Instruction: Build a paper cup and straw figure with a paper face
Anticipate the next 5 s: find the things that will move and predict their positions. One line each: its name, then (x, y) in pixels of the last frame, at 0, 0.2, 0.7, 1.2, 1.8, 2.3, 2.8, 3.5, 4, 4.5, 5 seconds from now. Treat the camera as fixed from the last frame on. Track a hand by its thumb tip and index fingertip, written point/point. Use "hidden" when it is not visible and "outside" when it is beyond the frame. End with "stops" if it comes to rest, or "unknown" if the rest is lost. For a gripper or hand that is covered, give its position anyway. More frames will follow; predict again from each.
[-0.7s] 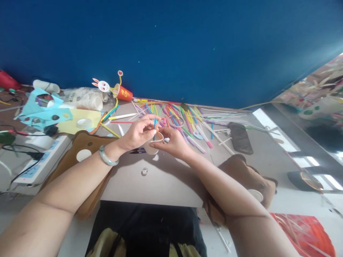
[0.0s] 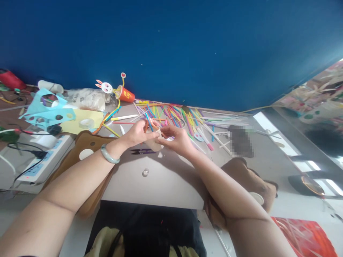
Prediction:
white paper cup with blue and orange straws: (154, 140) (153, 139) (157, 129) (158, 127) (163, 126) (164, 126) (160, 127) (161, 125) (163, 123) (163, 121) (160, 130)
left hand: (160, 133)/(158, 126) (159, 132)/(157, 127) (151, 117)/(150, 113) (161, 133)/(158, 119) (156, 126)/(152, 124) (152, 125)/(152, 124) (152, 128)/(151, 128) (152, 120)/(150, 118) (152, 120)/(150, 116) (147, 115)/(148, 114) (151, 114)/(147, 125)
right hand: (156, 139)/(158, 133) (162, 133)/(159, 133) (165, 128)/(167, 129) (167, 131)/(164, 126) (173, 127)/(169, 120) (173, 128)/(171, 121) (171, 130)/(166, 123) (173, 126)/(169, 122) (175, 123)/(171, 122) (174, 125)/(170, 123) (173, 127)/(167, 124)

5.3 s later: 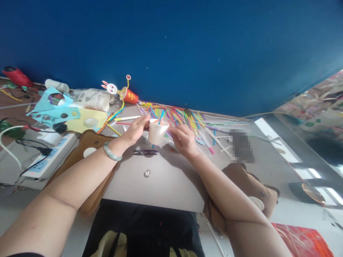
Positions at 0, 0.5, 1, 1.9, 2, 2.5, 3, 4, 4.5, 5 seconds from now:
white paper cup with blue and orange straws: (157, 133) (157, 136) (168, 137) (163, 139) (162, 138) (161, 137) (158, 139) (155, 139) (160, 149) (158, 153)
left hand: (152, 114)/(150, 125) (158, 124)/(150, 128) (162, 130)/(163, 128) (159, 132)/(161, 131) (158, 129)/(161, 129) (162, 127)/(161, 127) (163, 129)/(159, 132) (163, 130)/(161, 129) (167, 136)/(163, 135) (166, 144)/(162, 140)
right hand: (171, 132)/(166, 129) (169, 132)/(167, 132) (175, 125)/(177, 126) (171, 131)/(167, 130) (171, 129)/(169, 130) (169, 130)/(166, 129) (167, 134)/(163, 130) (166, 134)/(164, 135) (164, 136)/(165, 135) (164, 141)/(166, 139)

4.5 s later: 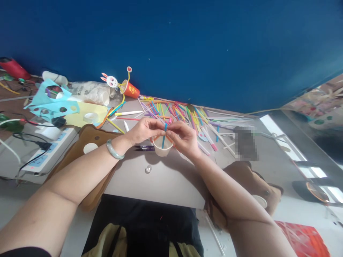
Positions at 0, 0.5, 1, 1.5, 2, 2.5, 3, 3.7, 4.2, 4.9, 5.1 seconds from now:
white paper cup with blue and orange straws: (162, 145) (160, 150) (160, 150) (164, 152) (161, 148) (164, 152) (166, 145) (171, 145) (171, 135) (170, 127) (171, 127)
left hand: (169, 132)/(165, 131) (168, 140)/(164, 136) (169, 139)/(164, 135) (172, 135)/(165, 134) (171, 131)/(165, 131) (171, 134)/(165, 135) (166, 125)/(164, 129) (165, 143)/(169, 133) (167, 131)/(166, 130) (162, 125)/(158, 126) (160, 125)/(161, 122)
right hand: (167, 131)/(167, 130) (166, 137)/(169, 135) (166, 135)/(169, 134) (167, 131)/(172, 133) (169, 128)/(172, 130) (168, 133)/(170, 133) (170, 125)/(173, 127) (171, 125)/(174, 125) (171, 126)/(173, 120) (168, 131)/(169, 120) (169, 126)/(173, 115)

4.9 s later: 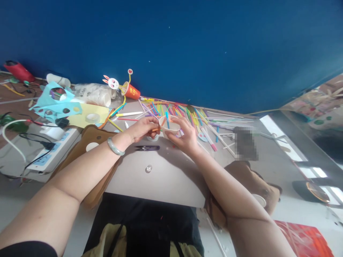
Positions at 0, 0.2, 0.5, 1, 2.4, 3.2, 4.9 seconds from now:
white paper cup with blue and orange straws: (169, 127) (171, 127) (172, 127) (171, 126) (169, 128) (171, 127) (163, 139)
left hand: (162, 126)/(158, 126) (160, 125)/(160, 123) (163, 122)/(162, 120) (163, 118)/(160, 120) (161, 119)/(158, 115) (163, 124)/(159, 124) (165, 140)/(159, 134)
right hand: (168, 132)/(168, 120) (168, 127)/(173, 115) (168, 125)/(173, 115) (166, 129)/(173, 117) (165, 128)/(173, 117) (165, 131)/(173, 118) (168, 128)/(171, 131)

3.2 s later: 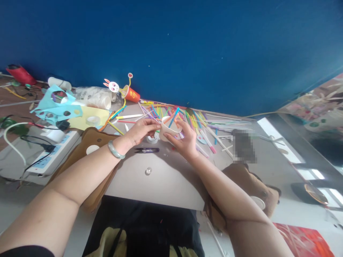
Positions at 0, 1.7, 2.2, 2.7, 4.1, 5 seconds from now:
white paper cup with blue and orange straws: (170, 129) (163, 141) (163, 142) (164, 142) (161, 142) (159, 144)
left hand: (163, 126)/(159, 127) (165, 143)/(159, 137) (163, 144)/(161, 136) (164, 143)/(162, 135) (163, 133)/(163, 132) (165, 129)/(164, 129)
right hand: (164, 133)/(172, 121) (167, 131)/(170, 133) (165, 134)/(171, 136) (167, 129)/(171, 129) (224, 113)/(239, 116) unknown

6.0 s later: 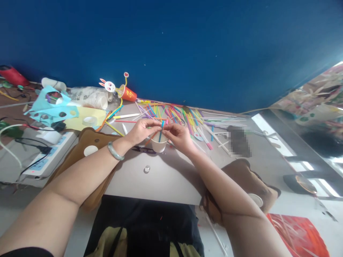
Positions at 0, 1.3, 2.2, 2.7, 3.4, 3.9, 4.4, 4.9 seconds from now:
white paper cup with blue and orange straws: (159, 142) (155, 144) (156, 146) (157, 145) (157, 146) (159, 147) (162, 146) (163, 150)
light blue paper face with yellow ears: (197, 134) (197, 134) (197, 134) (196, 134) (195, 134) (180, 117) (171, 123) (169, 123)
left hand: (163, 128)/(162, 127) (164, 129)/(162, 131) (166, 133)/(162, 129) (166, 134)/(162, 132) (165, 135)/(162, 133) (168, 133)/(163, 133) (168, 136)/(165, 137) (168, 144)/(165, 140)
right hand: (161, 131)/(162, 131) (161, 132)/(165, 132) (163, 130)/(168, 130) (185, 124)/(185, 121) (198, 133)/(199, 132) (182, 119)/(185, 123) (176, 126)/(174, 127) (175, 127)/(172, 127)

